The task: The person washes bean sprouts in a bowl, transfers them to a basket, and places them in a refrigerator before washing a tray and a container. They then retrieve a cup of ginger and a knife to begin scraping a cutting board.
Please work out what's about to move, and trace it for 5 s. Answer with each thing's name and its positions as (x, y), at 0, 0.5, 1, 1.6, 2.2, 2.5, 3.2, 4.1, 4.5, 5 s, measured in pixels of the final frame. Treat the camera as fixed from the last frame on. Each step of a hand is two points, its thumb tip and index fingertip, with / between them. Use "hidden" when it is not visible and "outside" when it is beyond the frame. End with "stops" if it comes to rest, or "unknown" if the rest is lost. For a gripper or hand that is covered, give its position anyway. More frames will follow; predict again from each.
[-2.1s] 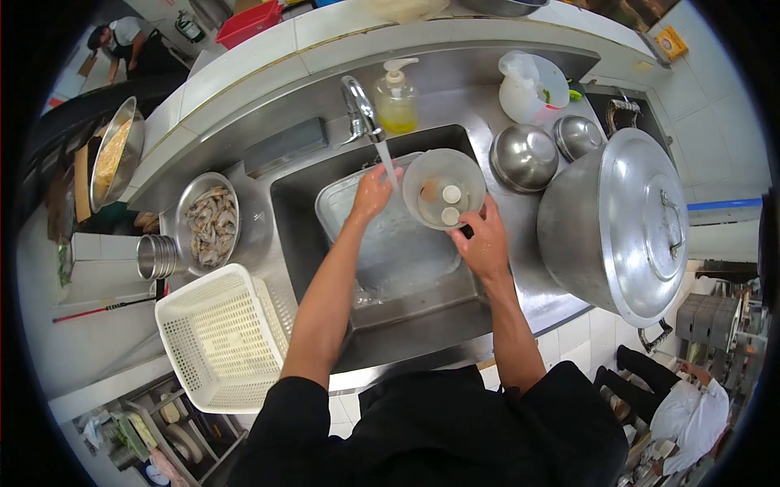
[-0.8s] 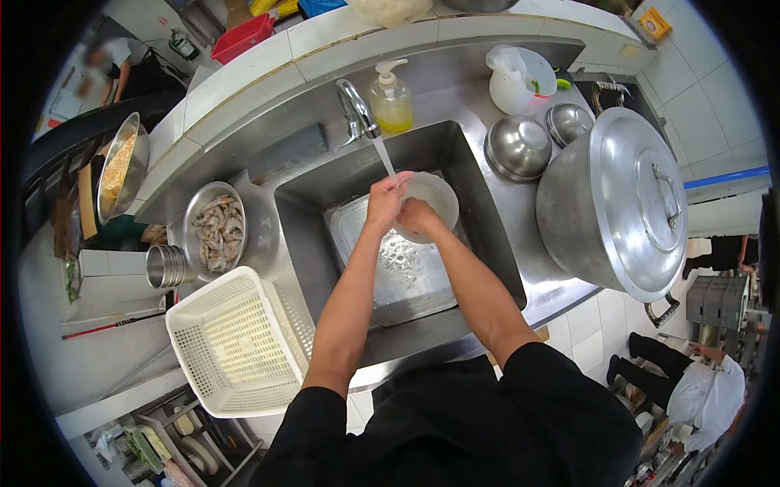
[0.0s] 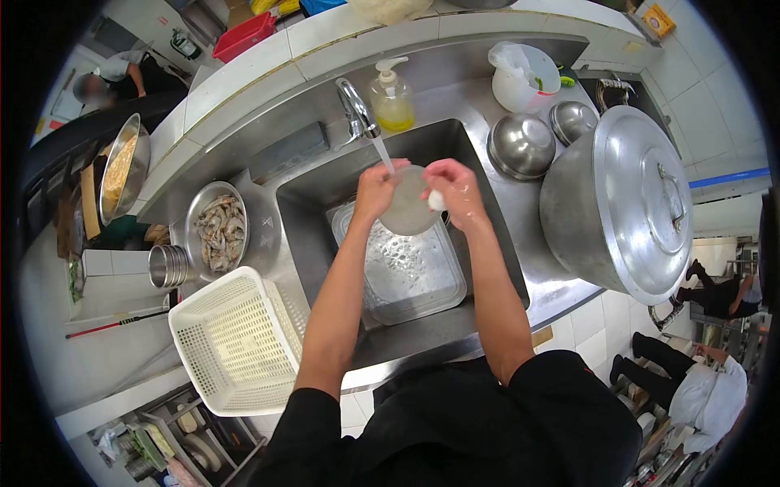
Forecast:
translucent round plastic container: (409, 201) (401, 206) (396, 221) (426, 182) (431, 171) (439, 155) (411, 185) (413, 201) (385, 184) (412, 209)
small white round pieces: (435, 200) (405, 199) (449, 169) hidden hidden hidden hidden hidden hidden hidden
left hand: (399, 179)/(405, 165) (381, 186)/(383, 174) (373, 208)/(375, 196) (415, 175)/(435, 162) (452, 224)/(466, 214) (459, 212)/(472, 206) (380, 181)/(382, 165) (381, 185)/(385, 169) (350, 171)/(353, 161) (386, 184)/(401, 192)
right hand: (427, 175)/(426, 175) (390, 178)/(387, 171) (437, 144)/(431, 150) (466, 190)/(451, 199) (440, 187)/(426, 178) (436, 188)/(421, 183) (535, 58)/(540, 75) (402, 205)/(405, 202) (368, 219)/(367, 213) (421, 164)/(425, 178)

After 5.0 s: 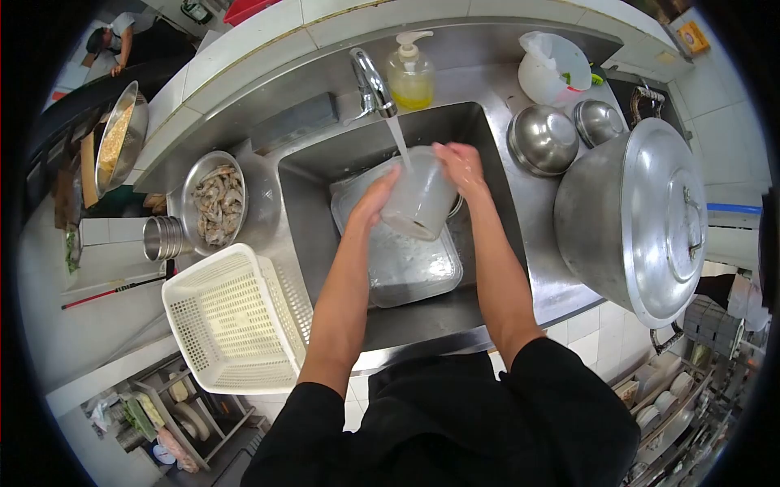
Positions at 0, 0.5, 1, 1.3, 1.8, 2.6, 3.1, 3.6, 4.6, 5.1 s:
translucent round plastic container: (420, 192) (512, 118) (570, 47) (490, 59) (470, 73) stops
rectangular metal tray: (397, 240) (397, 240) (397, 240) (397, 240) (387, 231) (408, 204) (424, 200) (443, 202) (441, 184) (433, 184)
left hand: (397, 165)/(411, 174) (435, 102)/(443, 119) (377, 261)/(387, 266) (379, 254)/(386, 255) (387, 249)/(387, 243) (375, 162)/(363, 139) (391, 169)/(387, 174) (433, 143)/(431, 138) (402, 146)/(405, 136) (402, 142)/(410, 131)
right hand: (436, 147)/(439, 162) (555, 82)/(562, 107) (574, 11)/(585, 21) (481, 34)/(497, 39) (413, 191)/(426, 179) (460, 176)/(458, 168) (388, 167)/(406, 153) (428, 145)/(439, 132) (405, 181)/(422, 170) (424, 178)/(429, 174)

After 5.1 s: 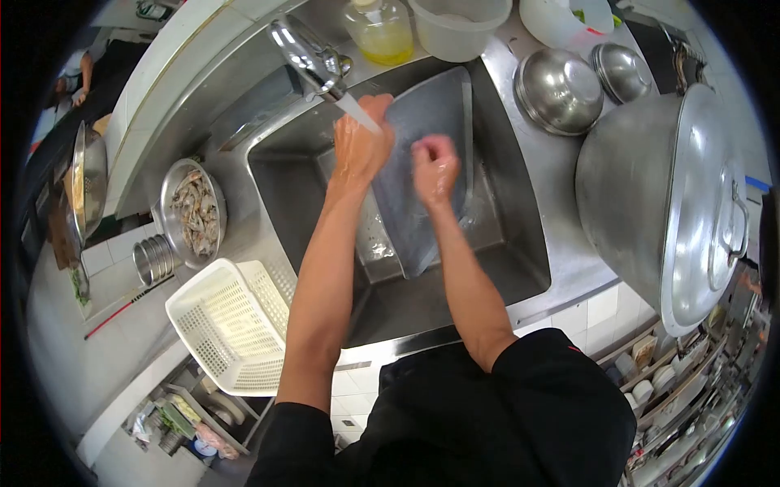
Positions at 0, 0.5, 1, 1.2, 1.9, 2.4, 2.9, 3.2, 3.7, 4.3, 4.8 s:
rectangular metal tray: (420, 168) (375, 180) (443, 185) (438, 210) (350, 428) (327, 475) outside outside (304, 461) (288, 445) (265, 402)
chrome faucet handle: (338, 66) (338, 66) (338, 66) (338, 66) (306, 110) (313, 122) (313, 122) hidden hidden hidden hidden
left hand: (377, 114)/(385, 97) (335, 179)/(328, 170) (411, 126)/(405, 106) (320, 123)/(327, 115) (284, 225)/(279, 191) (371, 412)/(370, 402) (431, 416)/(433, 414) (422, 421)/(426, 416) (335, 478)/(326, 467) (297, 436)/(299, 435) (277, 405)/(279, 401)
right hand: (414, 149)/(420, 143) (339, 169)/(346, 151) (503, 180)/(511, 180) (522, 203)/(524, 198) (547, 337)/(530, 325) (489, 427)/(457, 428) outside outside (300, 440)/(294, 430) (284, 430)/(283, 431) (255, 391)/(256, 392)

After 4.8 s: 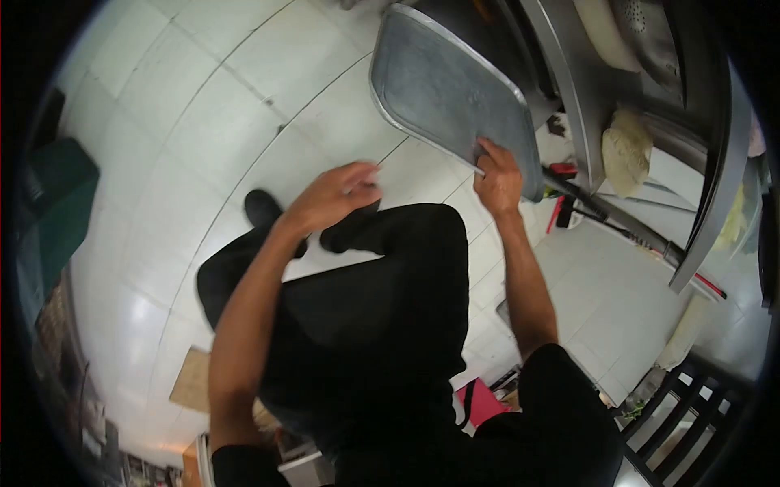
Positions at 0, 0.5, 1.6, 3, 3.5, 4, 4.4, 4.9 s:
rectangular metal tray: (453, 97) (481, 73) (469, 61) (508, 33) (514, 38) (513, 34) hidden hidden
left hand: (379, 193)/(375, 172) (293, 139)/(295, 115) (287, 180)/(285, 151) (281, 190)/(277, 168) (257, 204)/(249, 181) (289, 180)/(287, 156) (305, 407)/(296, 398) outside
right hand: (486, 167)/(482, 165) (488, 122)/(489, 115) (451, 93)/(455, 82) (508, 41)/(515, 49) (507, 40)/(510, 41) (429, 99)/(429, 92) (377, 287)/(316, 241) (286, 379)/(255, 371)

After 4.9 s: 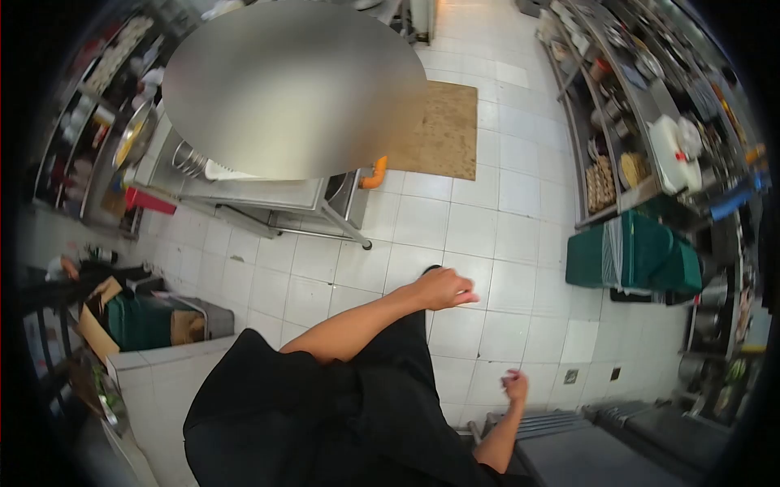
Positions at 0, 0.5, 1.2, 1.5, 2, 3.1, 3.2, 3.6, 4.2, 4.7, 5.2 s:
white perforated plastic basket: (278, 125) (278, 125) (278, 125) (278, 125) (273, 90) (294, 252) (308, 306) (284, 368) (238, 459) outside (192, 484)
left hand: (474, 298)/(462, 295) (351, 138)/(338, 121) (394, 42)/(381, 34) (305, 146)/(306, 147) (250, 105)/(243, 111) (410, 243)/(396, 281) (425, 285)/(415, 322) (371, 343)/(366, 371) outside outside outside
right hand: (503, 380)/(507, 372) (497, 290)/(491, 292) (522, 155)/(521, 156) (486, 66)/(485, 67) (429, 47)/(428, 49) (337, 72)/(337, 76) (289, 91)/(289, 95) (254, 291)/(231, 299) (175, 435)/(172, 445) (131, 474)/(134, 486) (112, 446)/(109, 444)

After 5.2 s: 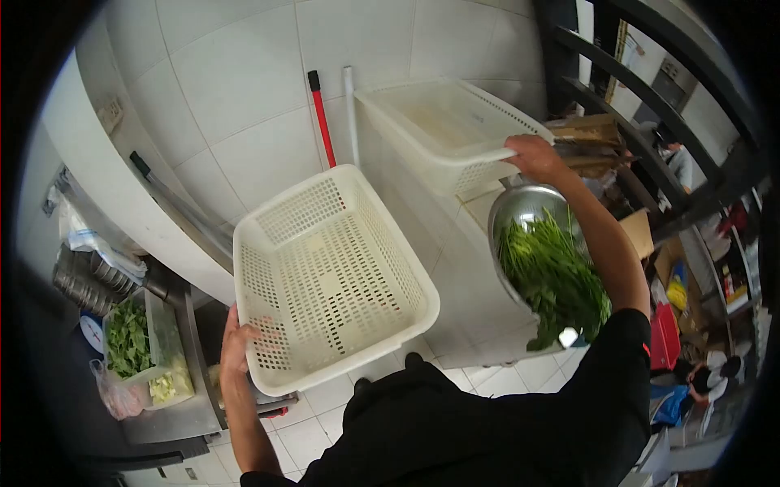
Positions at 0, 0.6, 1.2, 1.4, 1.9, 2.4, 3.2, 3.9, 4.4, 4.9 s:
white perforated plastic basket: (331, 280) (368, 166) (468, 165) (465, 183) (455, 149) (455, 149) hidden hidden hidden hidden
white plastic basket with slotted ends: (448, 131) (504, 55) (482, 100) (478, 121) (461, 133) (402, 261) hidden hidden hidden hidden
left hand: (255, 333)/(251, 298) (283, 187)/(273, 171) (405, 137)/(393, 134) (410, 141)/(409, 145) (355, 218)/(364, 213) (387, 459)/(392, 458) outside outside unknown
right hand: (503, 159)/(509, 152) (536, 31)/(559, 40) (503, 70)/(530, 67) (509, 123)/(530, 116) (521, 181)/(515, 169) (333, 193)/(299, 167) outside outside outside unknown

